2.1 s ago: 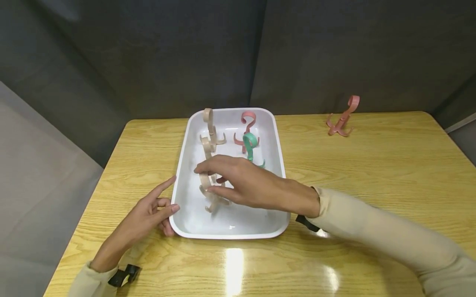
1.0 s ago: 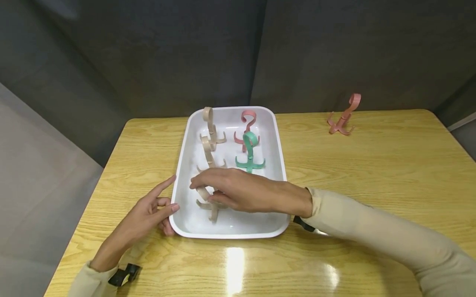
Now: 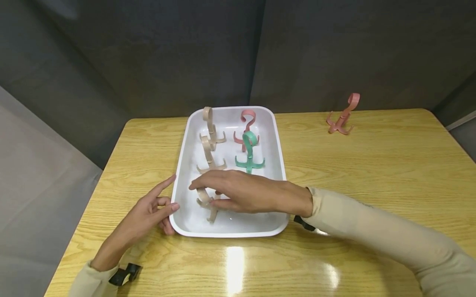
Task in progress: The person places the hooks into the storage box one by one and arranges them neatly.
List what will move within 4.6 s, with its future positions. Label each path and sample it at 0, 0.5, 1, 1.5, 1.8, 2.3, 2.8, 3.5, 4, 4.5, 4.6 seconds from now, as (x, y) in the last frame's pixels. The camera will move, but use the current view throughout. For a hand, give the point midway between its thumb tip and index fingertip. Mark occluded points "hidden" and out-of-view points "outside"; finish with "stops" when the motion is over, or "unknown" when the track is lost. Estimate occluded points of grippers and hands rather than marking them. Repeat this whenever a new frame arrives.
right hand: (208, 196) (211, 194) (217, 182) (225, 174) (229, 170) (239, 165) (249, 159) (262, 148) (270, 144) (286, 133) unknown

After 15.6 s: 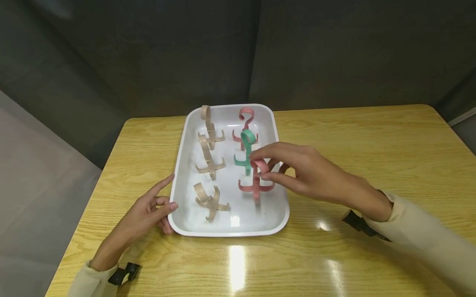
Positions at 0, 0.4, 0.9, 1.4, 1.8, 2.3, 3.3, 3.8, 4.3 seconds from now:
pink plastic four-prong hook: (257, 179) (254, 186) (252, 188) (252, 190) (252, 190) (252, 192) stops
right hand: (264, 171) (260, 178) (259, 181) (257, 183) (258, 183) (258, 187) (257, 190) (273, 175) unknown

